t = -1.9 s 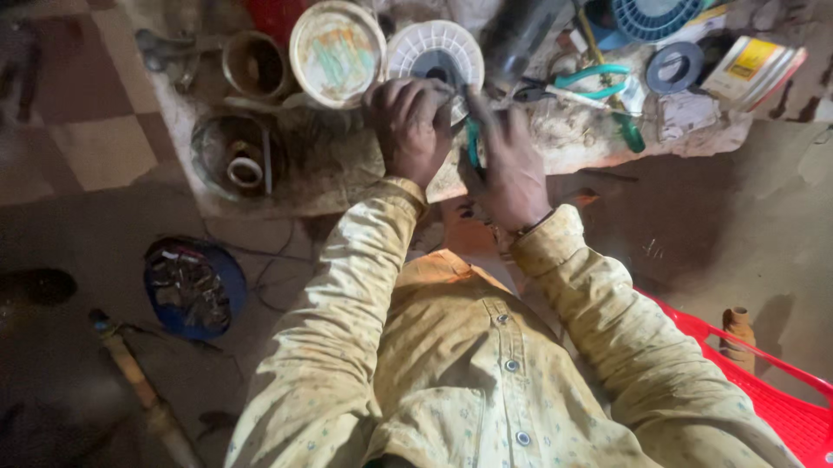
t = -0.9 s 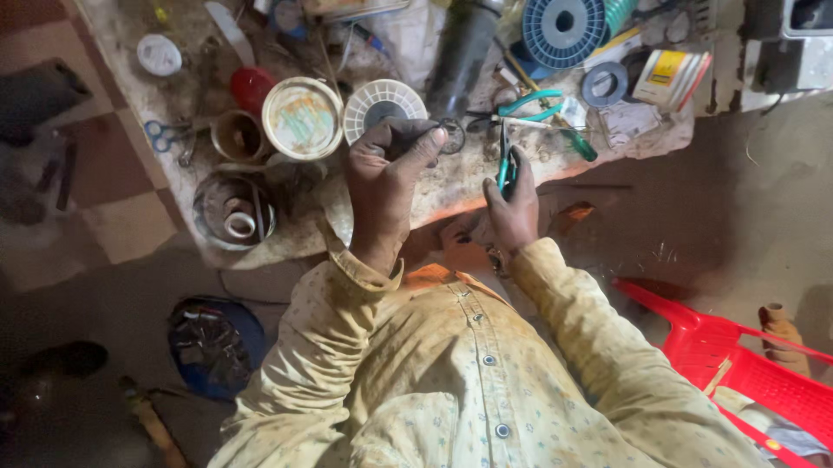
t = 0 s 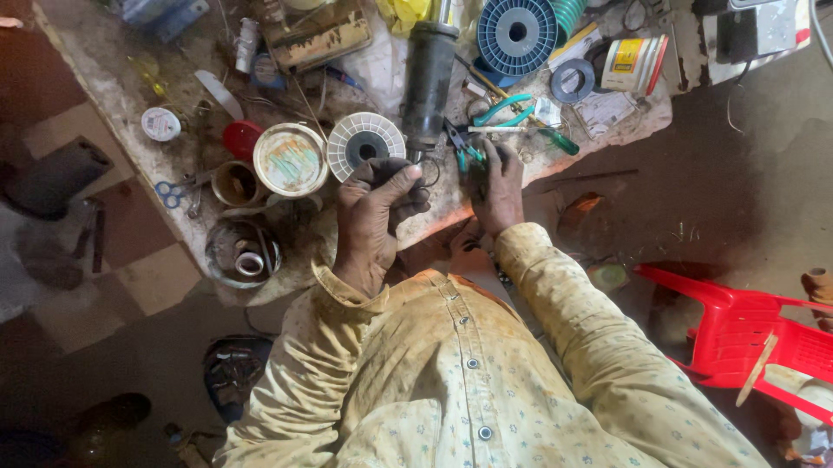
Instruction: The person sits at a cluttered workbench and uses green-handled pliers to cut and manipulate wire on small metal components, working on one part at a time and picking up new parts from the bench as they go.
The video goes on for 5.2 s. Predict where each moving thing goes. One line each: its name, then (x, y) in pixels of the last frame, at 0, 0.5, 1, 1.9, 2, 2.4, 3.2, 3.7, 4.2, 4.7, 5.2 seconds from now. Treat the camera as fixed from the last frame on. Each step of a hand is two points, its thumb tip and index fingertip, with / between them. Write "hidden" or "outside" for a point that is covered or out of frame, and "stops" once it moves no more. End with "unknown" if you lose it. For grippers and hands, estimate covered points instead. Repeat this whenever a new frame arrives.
small wire ring: (427, 173) (474, 218) (544, 218) (534, 214) (533, 210) (518, 171) (475, 168) hidden hidden hidden hidden
dark cylindrical motor rotor with steel shaft: (428, 78) (428, 78) (434, 103) (442, 91) (447, 100) (447, 160) (446, 174) (450, 173) (437, 167) (433, 158) (436, 159)
left hand: (412, 171)/(405, 167) (471, 212)/(464, 213) outside outside (475, 45)/(465, 15) (486, 163)/(461, 109) (476, 186)/(467, 129) (477, 183)/(479, 156) (451, 180)/(446, 143) (440, 178)/(443, 134) (443, 185)/(441, 137)
right hand: (460, 164)/(480, 111) (478, 225)/(471, 224) (547, 206)/(541, 201) (543, 212)/(540, 207) (542, 205)/(539, 202) (539, 158)/(534, 149) (483, 184)/(485, 149) (466, 189)/(482, 151) (435, 184)/(465, 121) (426, 197)/(437, 152) (427, 181)/(442, 142)

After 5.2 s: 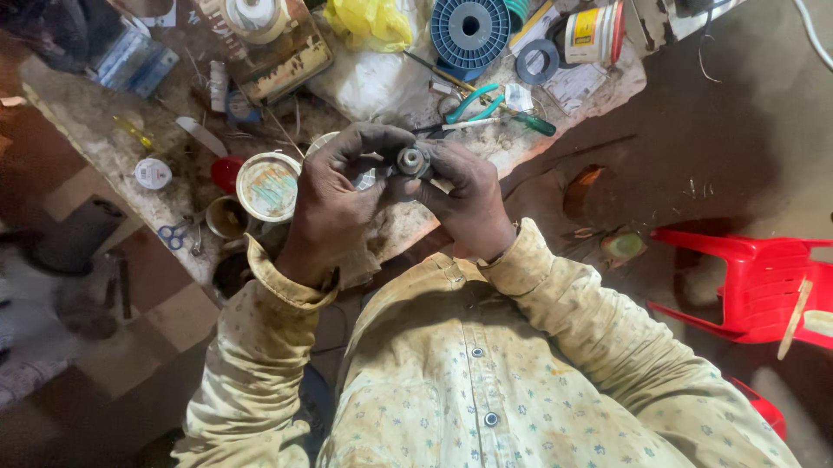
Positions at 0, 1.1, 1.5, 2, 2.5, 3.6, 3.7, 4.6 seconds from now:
green-handled long-nose pliers: (445, 156) (445, 156) (436, 155) (435, 152) (466, 185) (557, 140) (534, 153) (466, 150)
dark cylindrical motor rotor with steel shaft: (409, 164) (405, 172) (400, 183) (401, 178) (413, 172) (436, 149) (438, 145) (434, 119)
left hand: (416, 188)/(406, 143) (414, 178)/(401, 152) (418, 195)/(393, 161) (419, 190)/(395, 158) (435, 185)/(414, 155) (452, 161)/(434, 132) (452, 162)/(436, 129) (453, 133)/(421, 97)
right hand: (403, 187)/(410, 147) (479, 163)/(469, 138) (436, 168)/(442, 128) (430, 163)/(435, 117) (475, 155)/(448, 161) (577, 182)/(548, 120) (583, 189)/(539, 151) (460, 191)/(460, 122)

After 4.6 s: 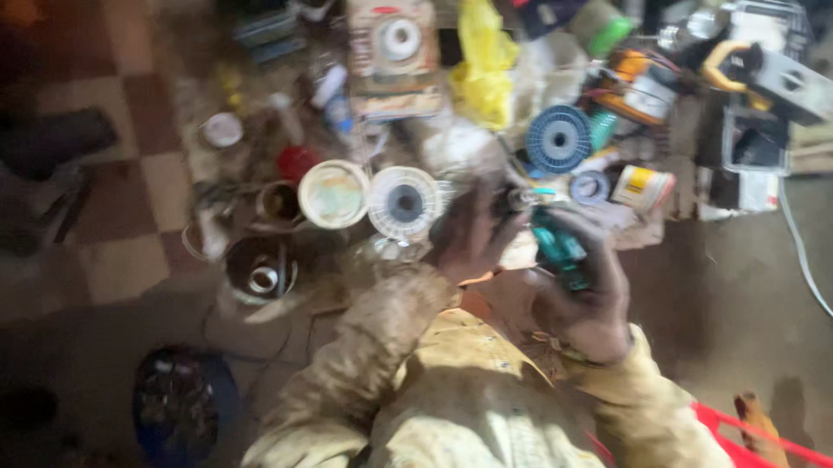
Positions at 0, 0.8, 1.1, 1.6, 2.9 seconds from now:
green-handled long-nose pliers: (553, 243) (677, 199) (644, 203) (517, 232) (666, 250)
dark cylindrical motor rotor with steel shaft: (512, 200) (482, 218) (460, 230) (461, 236) (474, 244)
left hand: (523, 218)/(509, 178) (494, 230)/(488, 205) (466, 239)/(467, 210) (454, 259)/(441, 222) (488, 258)/(481, 225)
right hand: (529, 273)/(557, 219) (701, 197)/(683, 153) (621, 210)/(614, 182) (541, 213)/(524, 206) (724, 277)/(678, 244)

